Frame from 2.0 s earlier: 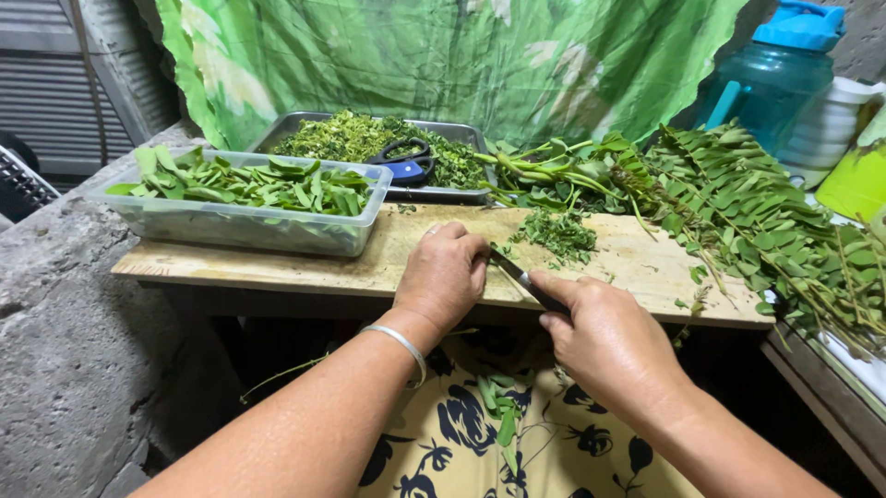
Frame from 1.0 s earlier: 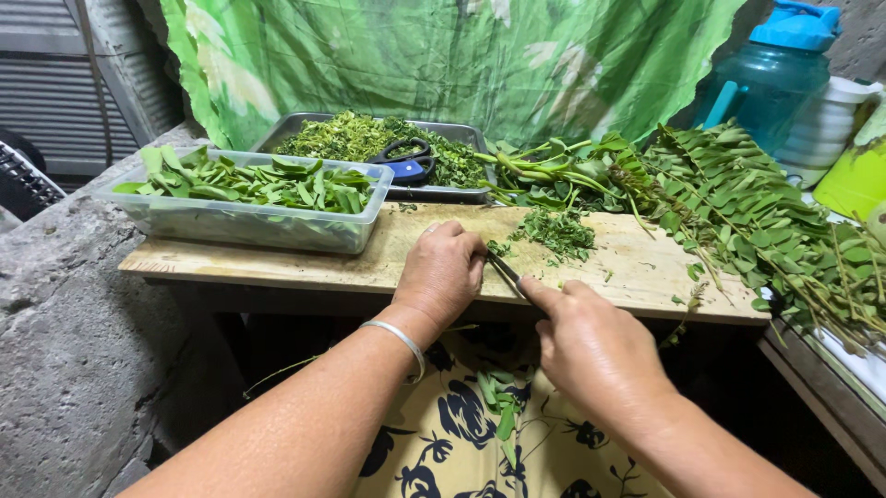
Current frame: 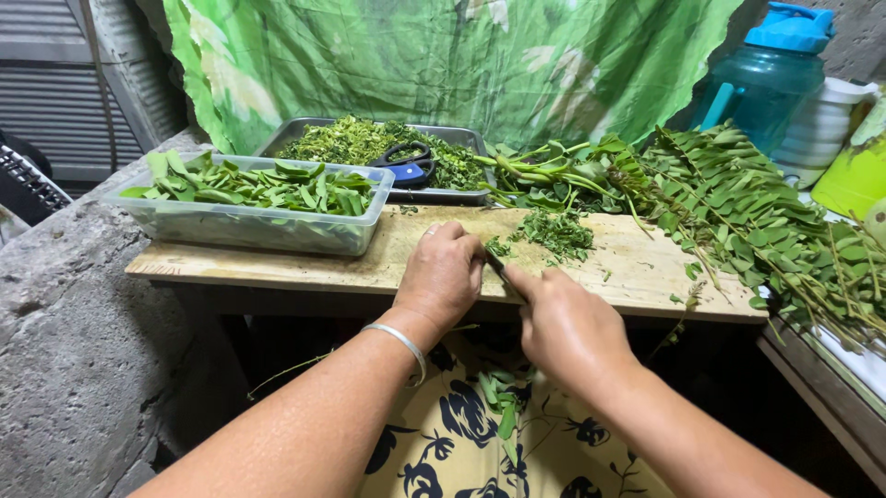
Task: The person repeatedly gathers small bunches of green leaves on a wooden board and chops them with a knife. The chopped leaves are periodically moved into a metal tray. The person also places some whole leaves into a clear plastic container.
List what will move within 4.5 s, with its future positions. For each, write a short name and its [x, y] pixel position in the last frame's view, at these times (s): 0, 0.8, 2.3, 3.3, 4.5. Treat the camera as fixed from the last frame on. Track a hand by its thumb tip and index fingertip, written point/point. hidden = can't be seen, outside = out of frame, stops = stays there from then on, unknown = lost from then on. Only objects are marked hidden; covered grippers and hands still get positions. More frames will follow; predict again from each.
right hand: [534, 311]/[512, 273] [526, 302]/[505, 261] [530, 313]/[512, 272] [524, 310]/[499, 263] [540, 324]/[526, 287]

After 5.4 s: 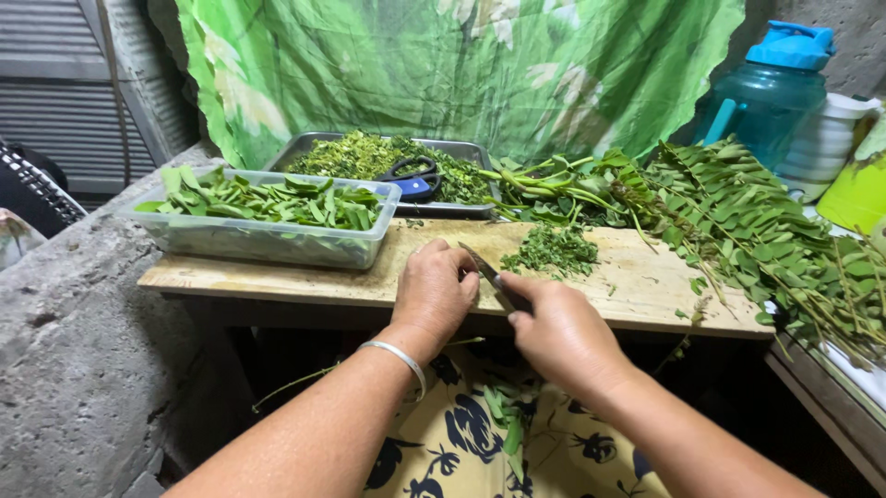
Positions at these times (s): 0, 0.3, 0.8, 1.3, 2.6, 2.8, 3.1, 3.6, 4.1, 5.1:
small knife with dark handle: [498, 281] [512, 290] [496, 292] [527, 285] [500, 294] [486, 276] [505, 291] [489, 293] [541, 284] [512, 287]
right hand: [516, 317]/[504, 278] [533, 330]/[518, 285] [526, 333]/[501, 288] [539, 324]/[527, 277] [531, 338]/[505, 289] [517, 318]/[495, 274] [530, 332]/[507, 283] [520, 320]/[490, 278] [561, 316]/[542, 271] [540, 334]/[525, 296]

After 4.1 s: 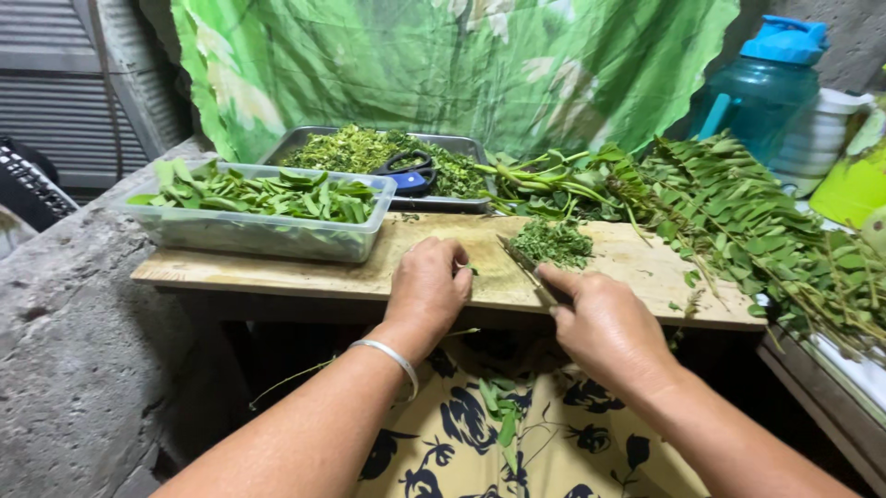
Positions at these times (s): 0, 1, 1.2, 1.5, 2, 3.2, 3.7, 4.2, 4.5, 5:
small knife with dark handle: [536, 277] [508, 279] [499, 290] [485, 286] [495, 283] [480, 286] [502, 277] [473, 284] [505, 276] [528, 274]
left hand: [466, 268]/[461, 267] [459, 266]/[458, 265] [460, 266]/[459, 266] [457, 267]/[456, 267] [453, 267]/[451, 270] [448, 269]/[449, 271] [447, 266]/[448, 265] [445, 264]/[442, 251] [443, 257]/[437, 245] [428, 242]/[425, 229]
right hand: [555, 307]/[536, 263] [535, 326]/[520, 289] [517, 332]/[504, 283] [509, 319]/[487, 277] [515, 321]/[497, 279] [503, 321]/[481, 277] [516, 313]/[504, 273] [499, 320]/[473, 277] [532, 317]/[515, 282] [534, 296]/[526, 262]

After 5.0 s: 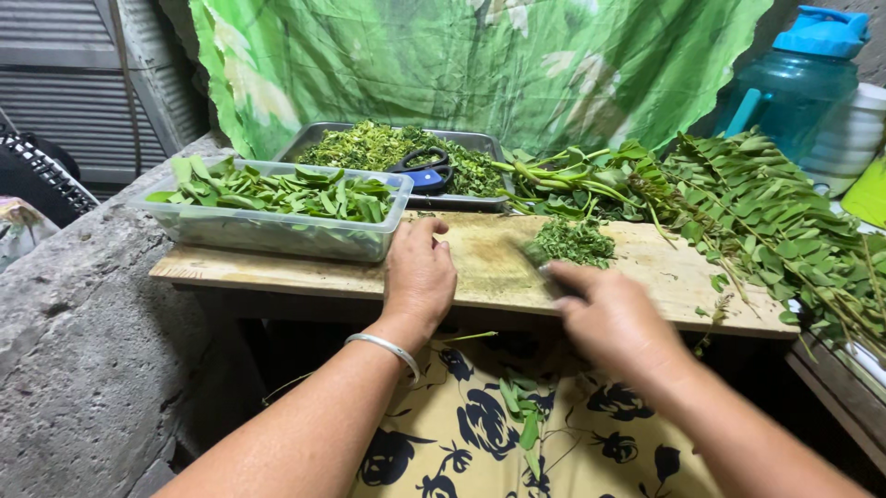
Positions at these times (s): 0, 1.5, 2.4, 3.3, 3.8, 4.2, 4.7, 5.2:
small knife with dark handle: [547, 277] [560, 248] [542, 231] [591, 263] stops
pile of chopped green leaves: [573, 243] [595, 235] stops
handful of whole green leaves: hidden [432, 163] [490, 260] [476, 252] [495, 236] [506, 260] [504, 257] [490, 252]
left hand: [443, 242]/[440, 228] [418, 149]/[430, 137] [446, 268]/[475, 233] [453, 250]/[453, 239] [462, 247]/[457, 246] [499, 257]/[492, 252] [504, 256]/[497, 243] [464, 258]/[455, 246]
right hand: [553, 300]/[545, 264] [584, 280]/[565, 243] [552, 254]/[537, 243] [489, 263]/[491, 255] [527, 236]/[521, 222] [518, 263]/[516, 247] [514, 262]/[514, 250] [538, 265]/[520, 242]

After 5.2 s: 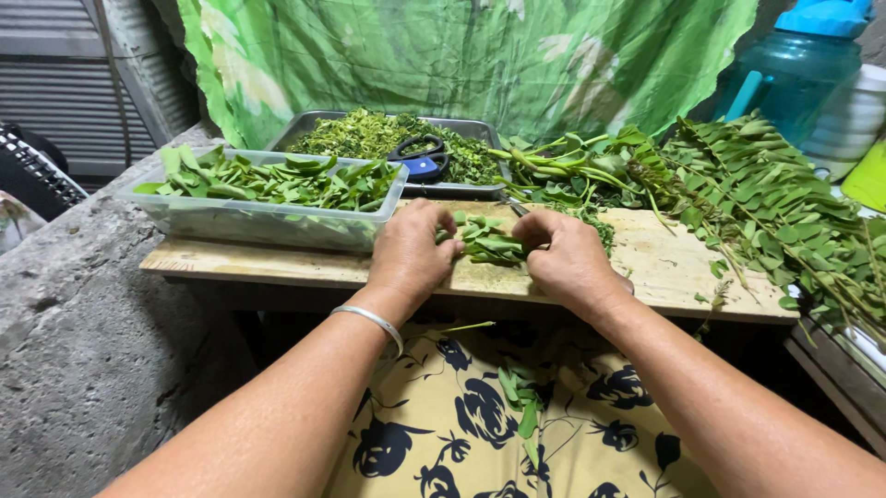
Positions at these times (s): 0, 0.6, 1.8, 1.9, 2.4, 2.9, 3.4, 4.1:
handful of whole green leaves: [486, 241] [490, 240] [512, 224] [512, 223] [498, 237] [515, 244] stops
left hand: [460, 247]/[450, 235] [469, 244]/[479, 235] [494, 234]/[482, 230] [491, 216]/[480, 214] [378, 168]/[375, 153] [503, 225]/[499, 199] [504, 246]/[496, 229] [502, 249]/[498, 189]
right hand: [536, 253]/[517, 230] [505, 250]/[505, 238] [527, 234]/[529, 227] [527, 233]/[528, 226] [513, 243]/[515, 230] [519, 251]/[513, 209] [534, 251]/[535, 236] [537, 226]/[530, 221]

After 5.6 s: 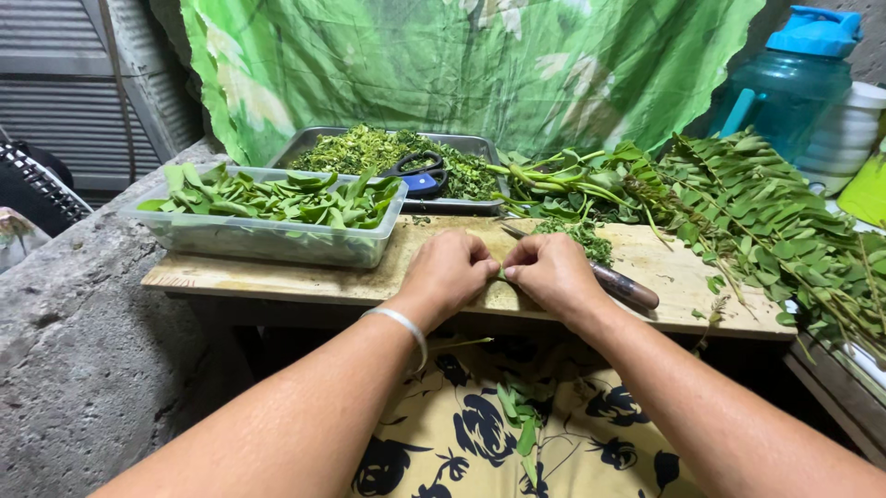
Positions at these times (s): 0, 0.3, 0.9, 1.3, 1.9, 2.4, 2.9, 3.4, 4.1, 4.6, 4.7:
small knife with dark handle: [588, 270] [588, 270] [588, 270] [561, 259] [537, 267] [554, 254] [562, 279] [536, 304] [545, 282] [526, 295] [520, 292]
handful of whole green leaves: [501, 271] [499, 273] [501, 271] [504, 268] [511, 269] [493, 253] [492, 256] [470, 247] [494, 258] stops
left hand: [493, 268]/[484, 266] [495, 266]/[482, 263] [503, 268]/[490, 264] [495, 269]/[496, 267] [498, 266]/[502, 265] [481, 258]/[477, 258] [481, 256]/[478, 259] [461, 244]/[458, 246] [488, 261]/[485, 257] stops
right hand: [508, 273]/[510, 266] [506, 274]/[509, 267] [499, 271]/[505, 261] [568, 284]/[569, 258] [552, 275]/[563, 269] [572, 259]/[552, 258] [559, 304]/[556, 279] [550, 308]/[538, 308] [560, 285]/[552, 276] [549, 307]/[536, 290] [534, 298]/[526, 283]

